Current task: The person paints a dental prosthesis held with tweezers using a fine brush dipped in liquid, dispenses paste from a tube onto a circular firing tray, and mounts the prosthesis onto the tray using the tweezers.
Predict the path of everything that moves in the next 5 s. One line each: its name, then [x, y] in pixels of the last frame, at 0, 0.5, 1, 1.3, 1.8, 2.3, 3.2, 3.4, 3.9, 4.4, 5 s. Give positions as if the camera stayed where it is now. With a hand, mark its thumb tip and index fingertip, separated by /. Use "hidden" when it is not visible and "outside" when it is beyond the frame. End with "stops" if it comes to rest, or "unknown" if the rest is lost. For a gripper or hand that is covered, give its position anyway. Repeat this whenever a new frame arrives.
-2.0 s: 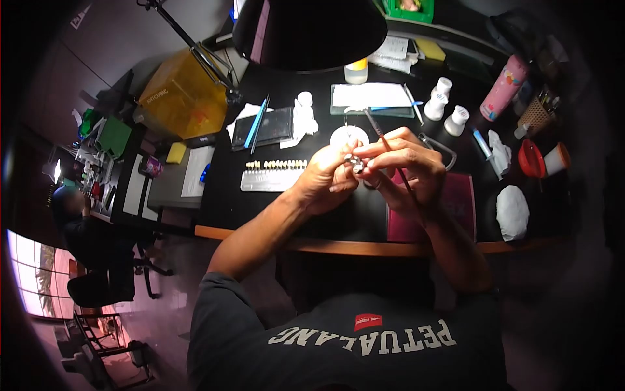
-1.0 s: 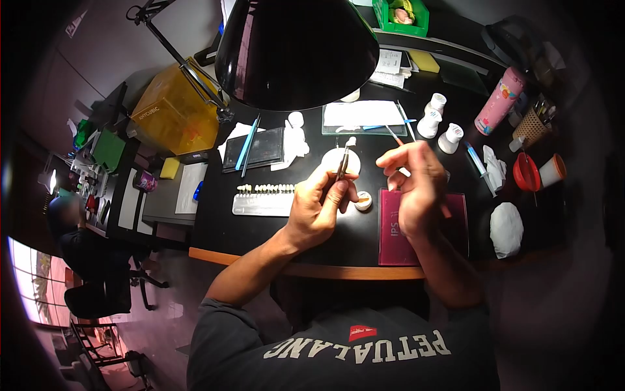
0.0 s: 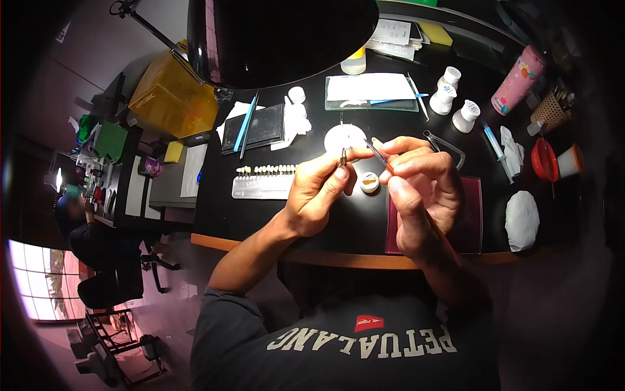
red-handled fine brush: [410, 194] [409, 208] [422, 212] [425, 212] [428, 209] [407, 186] [409, 184] [414, 186] [413, 191] [411, 187] [400, 197]
metal tweezers: [343, 166] [340, 169] [330, 183] [333, 185] [335, 183] [335, 155] [335, 159] [335, 159] [335, 159] [337, 161] [337, 169]
small white dental bridge: [346, 141] [345, 151] [352, 176] [353, 179] [354, 177] [338, 128] [341, 135] [343, 136] [343, 137] [348, 140] [355, 145]
left hand: [346, 171]/[369, 152] [337, 178]/[362, 158] [331, 194]/[354, 163] [330, 196]/[356, 164] [331, 191]/[354, 165] [339, 160]/[364, 151] [338, 161]/[360, 159] [338, 163]/[361, 161] [338, 163]/[360, 162] [341, 165]/[361, 160] [344, 168]/[360, 154]
right hand: [391, 184]/[400, 175] [388, 196]/[400, 192] [406, 205]/[411, 196] [406, 207]/[409, 197] [409, 201]/[411, 198] [379, 173]/[391, 166] [384, 178]/[395, 169] [388, 177]/[399, 169] [385, 182]/[398, 178] [388, 179]/[398, 164] [379, 187]/[391, 178]

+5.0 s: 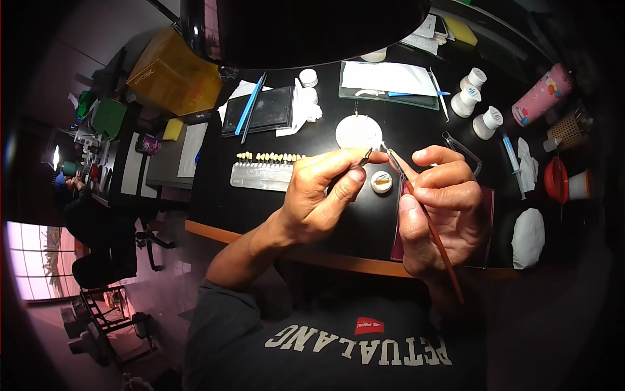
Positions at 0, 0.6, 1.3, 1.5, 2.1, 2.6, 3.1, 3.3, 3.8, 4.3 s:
red-handled fine brush: [425, 217] [429, 220] [432, 221] [433, 224] [438, 215] [417, 233] [414, 236] stops
metal tweezers: [353, 170] [355, 170] [357, 170] [357, 170] [343, 157] [356, 163] [357, 166] [359, 168] [359, 173] [359, 174]
small white dental bridge: [376, 145] [378, 147] [380, 149] [379, 149] [370, 132] [384, 138] [386, 145] [388, 148] [389, 156] [390, 158]
left hand: [362, 171]/[380, 156] [364, 171]/[382, 156] [365, 173]/[382, 156] [363, 171]/[379, 155] [356, 185]/[351, 157] [371, 193]/[363, 161] [375, 195]/[363, 167] [374, 198]/[364, 169] [367, 204]/[360, 179] [369, 204]/[361, 180]
right hand: [402, 201]/[420, 196] [407, 205]/[424, 199] [412, 208]/[429, 203] [414, 209]/[429, 204] [415, 199]/[419, 194] [404, 215]/[409, 215] [401, 214]/[404, 216] [400, 217]/[404, 218] stops

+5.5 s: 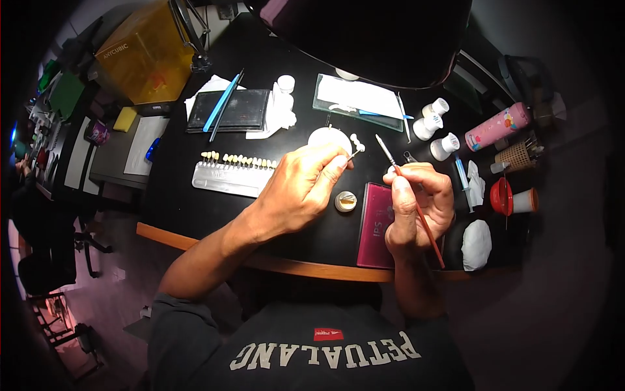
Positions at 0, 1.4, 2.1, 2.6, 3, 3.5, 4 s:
red-handled fine brush: [411, 196] [419, 215] [415, 214] [410, 216] [403, 210] stops
metal tweezers: [334, 166] [344, 183] [343, 181] stops
small white dental bridge: [357, 143] [371, 167] [368, 165] [366, 158] stops
left hand: [341, 159]/[348, 162] [351, 179]/[353, 175] [351, 176]/[352, 173] [346, 170]/[350, 168] stops
right hand: [398, 184]/[407, 173] [410, 205]/[412, 200] [407, 207]/[406, 201] [402, 206]/[402, 199] [393, 200]/[395, 193] stops

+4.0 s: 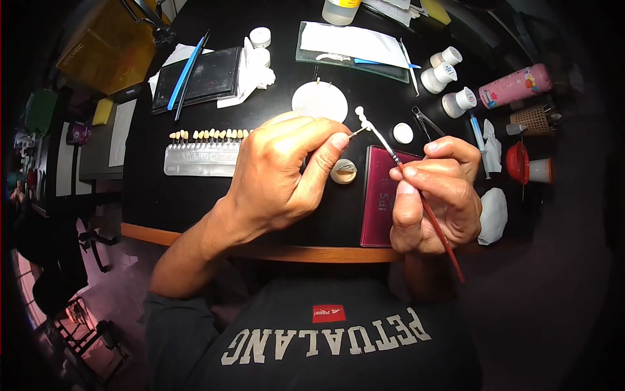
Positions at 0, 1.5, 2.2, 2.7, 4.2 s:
red-handled fine brush: [418, 195] [437, 212] [439, 212] [446, 207] [434, 190]
metal tweezers: [332, 147] [322, 166] [314, 160] stops
small white dental bridge: [363, 117] [356, 154] [352, 151] [357, 159] [362, 122]
left hand: [336, 137]/[341, 134] [329, 163]/[330, 178] [328, 133]/[306, 179] [333, 143]/[328, 160] [329, 121]/[327, 162]
right hand: [410, 182]/[410, 176] [424, 200]/[432, 197] [425, 205]/[429, 201] [432, 206]/[427, 195] [412, 168]/[415, 161]

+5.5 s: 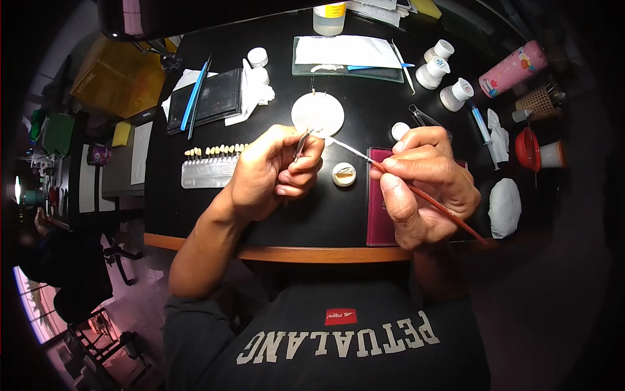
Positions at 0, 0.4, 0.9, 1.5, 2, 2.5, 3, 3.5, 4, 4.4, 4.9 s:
red-handled fine brush: [408, 187] [421, 171] [398, 169] [395, 170] [402, 166] [394, 173] [416, 172] [410, 189] [400, 190] [400, 189] [419, 185]
metal tweezers: [297, 156] [304, 164] [303, 169] [305, 171] [307, 166] [311, 162] [310, 149] [302, 167] [306, 169] [308, 167] [304, 156]
small white dental bridge: [321, 136] [340, 119] [331, 116] [331, 118] [334, 117] [336, 120] [344, 125] [320, 140] [321, 146] [323, 145] [333, 136]
left hand: [296, 120]/[286, 167] [306, 121]/[315, 156] [312, 128]/[326, 147] [318, 131]/[330, 150] [319, 134]/[331, 151] [320, 137]/[330, 154] [313, 134]/[317, 161] [302, 135]/[294, 170] [305, 140]/[291, 175] [307, 139]/[292, 177] [304, 128]/[303, 167]
right hand: [388, 175]/[388, 166] [401, 159]/[408, 146] [382, 157]/[382, 145] [374, 157]/[375, 148] [382, 153]/[384, 142] [378, 161]/[374, 150] [400, 163]/[402, 147] [399, 180]/[401, 171] [378, 179]/[380, 172] [390, 182]/[388, 178] [403, 181]/[408, 165]

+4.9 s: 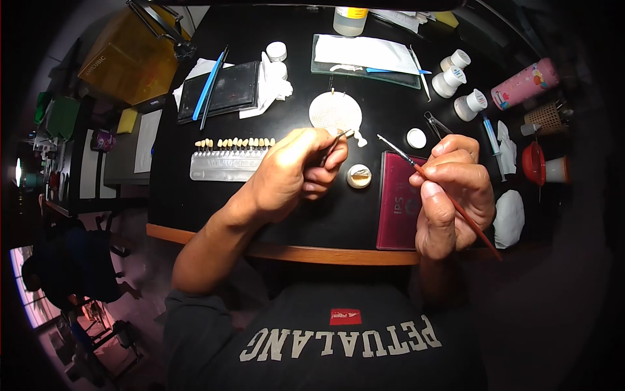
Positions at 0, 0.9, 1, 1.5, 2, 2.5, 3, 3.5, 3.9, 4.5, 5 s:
red-handled fine brush: [441, 193] [437, 188] [418, 191] [370, 220] [427, 230] [436, 194] [417, 193] [411, 189] [418, 198] [410, 213] [406, 209]
metal tweezers: [326, 154] [326, 164] [325, 165] [333, 150] [359, 176] [288, 93] [282, 84] [282, 88] [301, 159] [266, 159] [258, 143]
small white dental bridge: [357, 137] [357, 109] [343, 100] [331, 101] [335, 115] [339, 129] [334, 140] [325, 142] [344, 131] [349, 134] [347, 139]
left hand: [329, 127]/[325, 166] [333, 122]/[348, 144] [326, 118]/[345, 129] [324, 117]/[350, 128] [352, 175]/[376, 164] [323, 120]/[326, 98] [304, 98]/[314, 93] [294, 93]/[310, 85] [337, 155]/[329, 137] [312, 163]/[308, 139] [306, 157]/[305, 126]
right hand: [425, 187]/[433, 172] [424, 179]/[421, 158] [401, 196]/[396, 164] [344, 222]/[338, 216] [379, 241]/[387, 236] [433, 182]/[439, 166] [399, 176]/[394, 167] [393, 174]/[386, 164] [399, 181]/[395, 172] [390, 189]/[391, 179] [382, 187]/[385, 179]

